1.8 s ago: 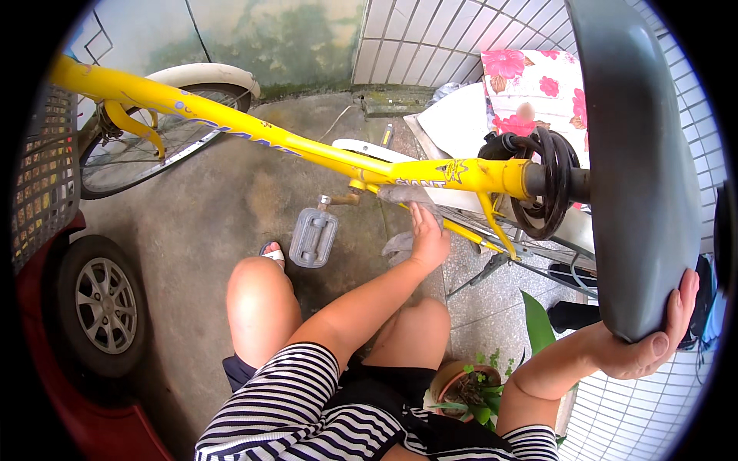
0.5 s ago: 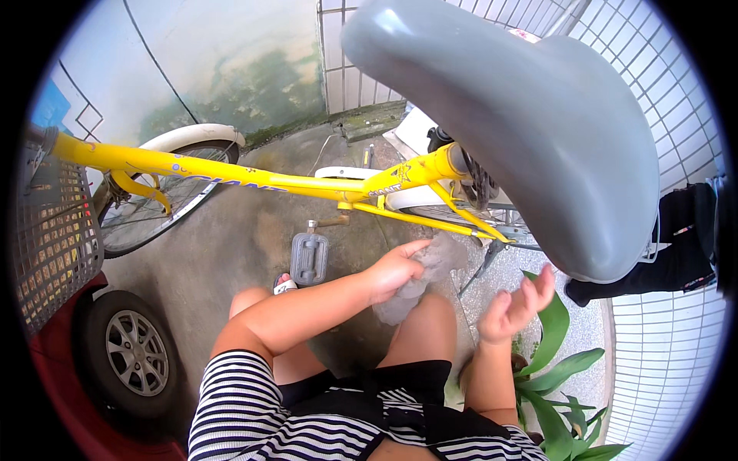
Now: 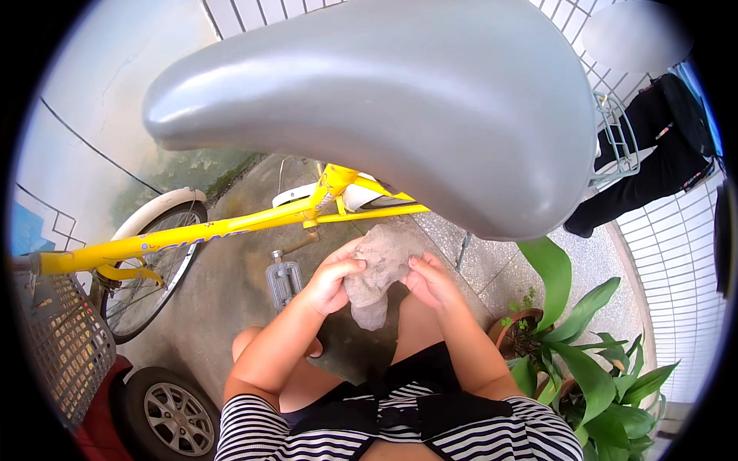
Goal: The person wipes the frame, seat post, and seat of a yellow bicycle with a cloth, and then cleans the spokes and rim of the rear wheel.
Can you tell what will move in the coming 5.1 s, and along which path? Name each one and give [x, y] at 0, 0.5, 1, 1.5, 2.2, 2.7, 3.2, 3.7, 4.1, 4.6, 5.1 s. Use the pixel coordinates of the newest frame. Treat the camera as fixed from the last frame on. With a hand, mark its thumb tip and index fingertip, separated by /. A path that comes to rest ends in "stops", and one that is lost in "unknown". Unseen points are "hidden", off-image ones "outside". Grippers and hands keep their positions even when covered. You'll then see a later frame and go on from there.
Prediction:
gray cleaning cloth: [378, 267] [402, 252] [510, 223] [527, 190] [478, 217] [464, 211] hidden hidden hidden [436, 231] [445, 226]
left hand: [364, 265]/[381, 236] [382, 254]/[385, 234] [306, 161]/[306, 150] [307, 140]/[308, 131] [306, 141]/[311, 133] [312, 136]/[330, 134] [322, 134]/[337, 135] [323, 140]/[340, 137] [331, 138]/[343, 132] [334, 145]/[348, 150] [331, 142]/[345, 147]
right hand: [419, 252]/[395, 242] [416, 255]/[415, 226] [496, 239]/[519, 219] [518, 210]/[533, 193] [491, 205]/[504, 192] [461, 225]/[478, 207] [411, 198]/[421, 180] [407, 171]/[417, 144] [410, 173]/[413, 162] [415, 189]/[425, 190] [433, 198]/[413, 185]

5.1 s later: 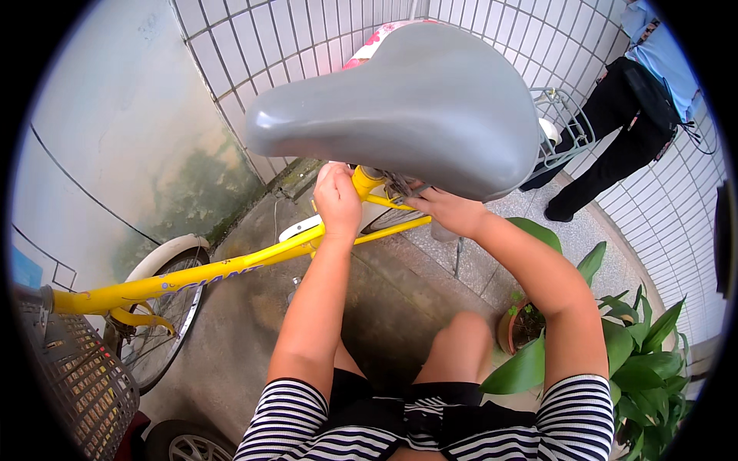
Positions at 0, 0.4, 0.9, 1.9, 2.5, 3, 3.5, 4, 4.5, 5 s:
gray cleaning cloth: [443, 228] [440, 233] [436, 239] [417, 264] [438, 234] [481, 246] [457, 249] [435, 261] [422, 259] [431, 273]
left hand: [339, 170]/[349, 174] [334, 170]/[345, 166] [325, 167]/[336, 165] [321, 168]/[334, 166] [327, 169]/[338, 167] [327, 204]/[318, 190] [433, 243]/[436, 233] [409, 227]/[419, 222] [400, 218]/[410, 222] [412, 237]/[412, 229]
right hand: [428, 207]/[409, 199] [425, 210]/[417, 194] [419, 197]/[415, 170] [406, 222]/[400, 209] [453, 228]/[446, 208] [494, 243]/[496, 222] [483, 251]/[487, 227] [458, 258]/[462, 231] [438, 267]/[436, 254] [459, 266]/[442, 246]

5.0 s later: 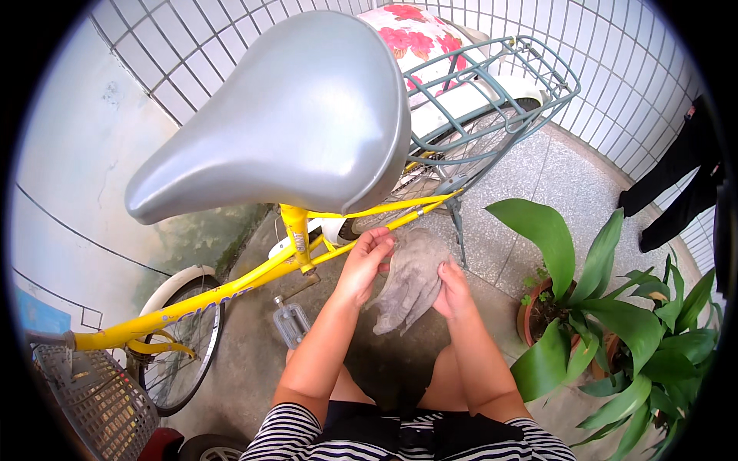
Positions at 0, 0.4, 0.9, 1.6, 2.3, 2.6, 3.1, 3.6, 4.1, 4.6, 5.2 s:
gray cleaning cloth: [409, 277] [408, 238] [363, 221] [424, 260] [348, 256] [362, 233] [431, 207] [428, 208] [330, 282] [380, 229] [350, 289]
left hand: [384, 240]/[385, 231] [303, 255]/[302, 244] [266, 200]/[282, 202] [272, 198]/[298, 204] [269, 198]/[295, 205] [265, 201]/[284, 196] [269, 209]/[266, 196] [264, 201]/[284, 201] [272, 199]/[295, 208] [270, 207]/[276, 201] [344, 290]/[352, 284]
right hand: [437, 267]/[420, 245] [412, 237]/[419, 208] [374, 225]/[364, 209] [426, 217]/[422, 201] [355, 244]/[360, 211] [365, 239]/[361, 213] [430, 219]/[434, 196] [428, 216]/[430, 194] [333, 249]/[321, 221] [373, 260]/[384, 233] [353, 266]/[342, 243]

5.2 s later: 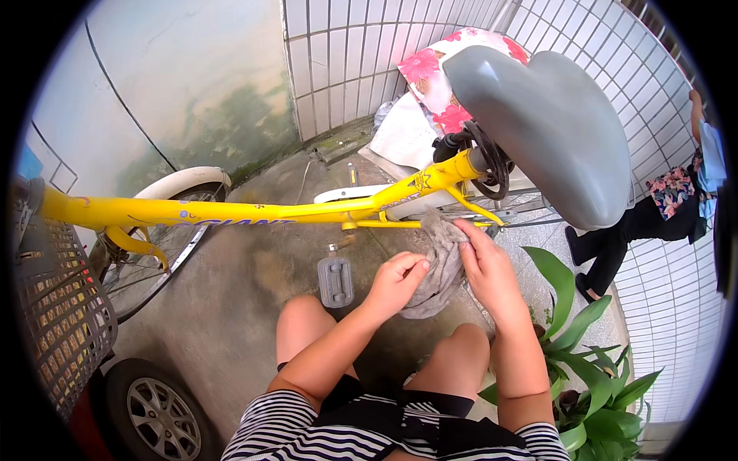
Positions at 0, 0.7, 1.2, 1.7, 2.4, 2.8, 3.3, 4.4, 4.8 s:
gray cleaning cloth: [438, 267] [442, 262] [427, 260] [405, 180] [398, 184] [423, 189] [438, 179] hidden hidden
black coiled cable lock: [489, 159] [489, 159] [489, 159] [489, 159] [489, 159] [489, 159] [489, 159] [489, 159] [496, 174]
left hand: [425, 266]/[427, 263] [447, 276]/[452, 251] [420, 241]/[436, 225] [429, 177]/[422, 155] [418, 182]/[419, 170] [457, 175]/[451, 163] [484, 156]/[479, 137] unknown
right hand: [464, 249]/[461, 225] [468, 249]/[468, 208] [490, 268]/[482, 245] [574, 67]/[564, 34] [568, 74]/[556, 42] [569, 75]/[556, 44] [567, 74]/[551, 44] [565, 80]/[552, 48] [563, 75]/[551, 50]

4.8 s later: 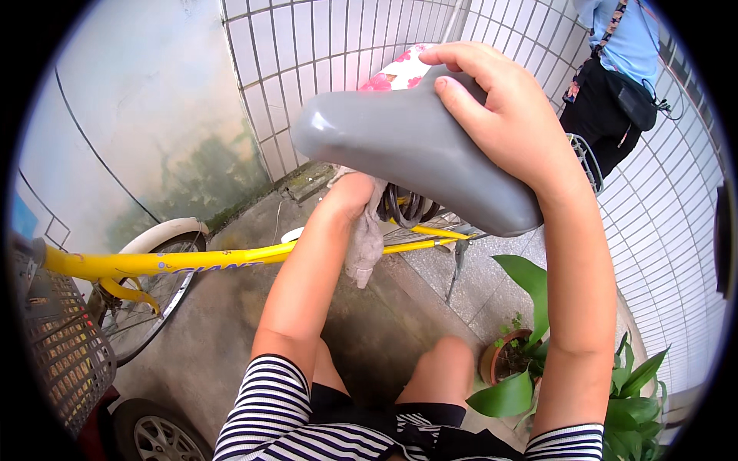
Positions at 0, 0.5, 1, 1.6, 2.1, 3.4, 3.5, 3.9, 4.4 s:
gray cleaning cloth: hidden [383, 230] [399, 293] [390, 287] [443, 289] [395, 248] [411, 255] [393, 261] [422, 264]
black coiled cable lock: [419, 209] [425, 216] [413, 218] [413, 218] [413, 218] [384, 210] [397, 218] stops
right hand: [452, 84]/[440, 60] [457, 85]/[440, 60] [567, 252]/[583, 229] [422, 306]/[423, 291] [446, 305]/[452, 275] [388, 257]/[389, 236] [415, 256]/[423, 235] [402, 203]/[405, 187] [415, 257]/[427, 242]

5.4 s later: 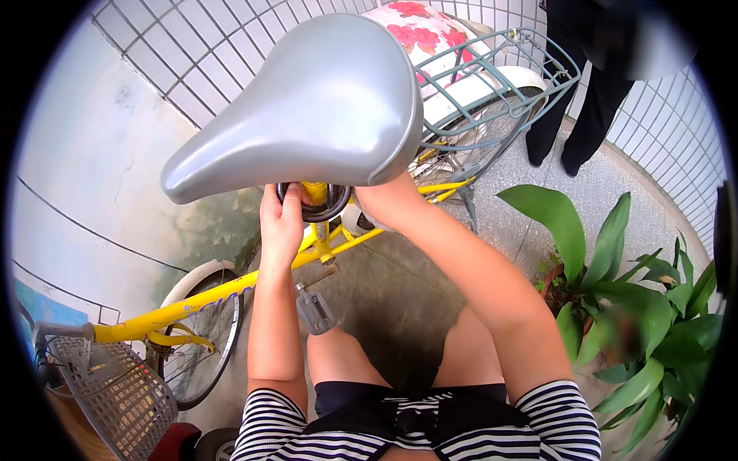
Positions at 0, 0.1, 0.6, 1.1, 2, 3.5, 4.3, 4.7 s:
gray cleaning cloth: [367, 217] [369, 224] [365, 237] [363, 234] [359, 229] [375, 271] [336, 200] [332, 180]
black coiled cable lock: [315, 204] [319, 203] [332, 199] [325, 199] [327, 187] stops
left hand: [295, 185]/[300, 179] [296, 180]/[301, 178] [310, 184]/[307, 174] [321, 189]/[312, 183] [322, 197]/[323, 193] [367, 268]/[375, 249] [313, 133]/[326, 120] [331, 190]/[316, 170]
right hand: [344, 165]/[345, 147] [351, 181]/[347, 162] [366, 240]/[366, 213] [352, 187]/[346, 177] [358, 247]/[353, 213] [373, 267]/[365, 243] [314, 76]/[296, 34] [327, 100]/[300, 49]

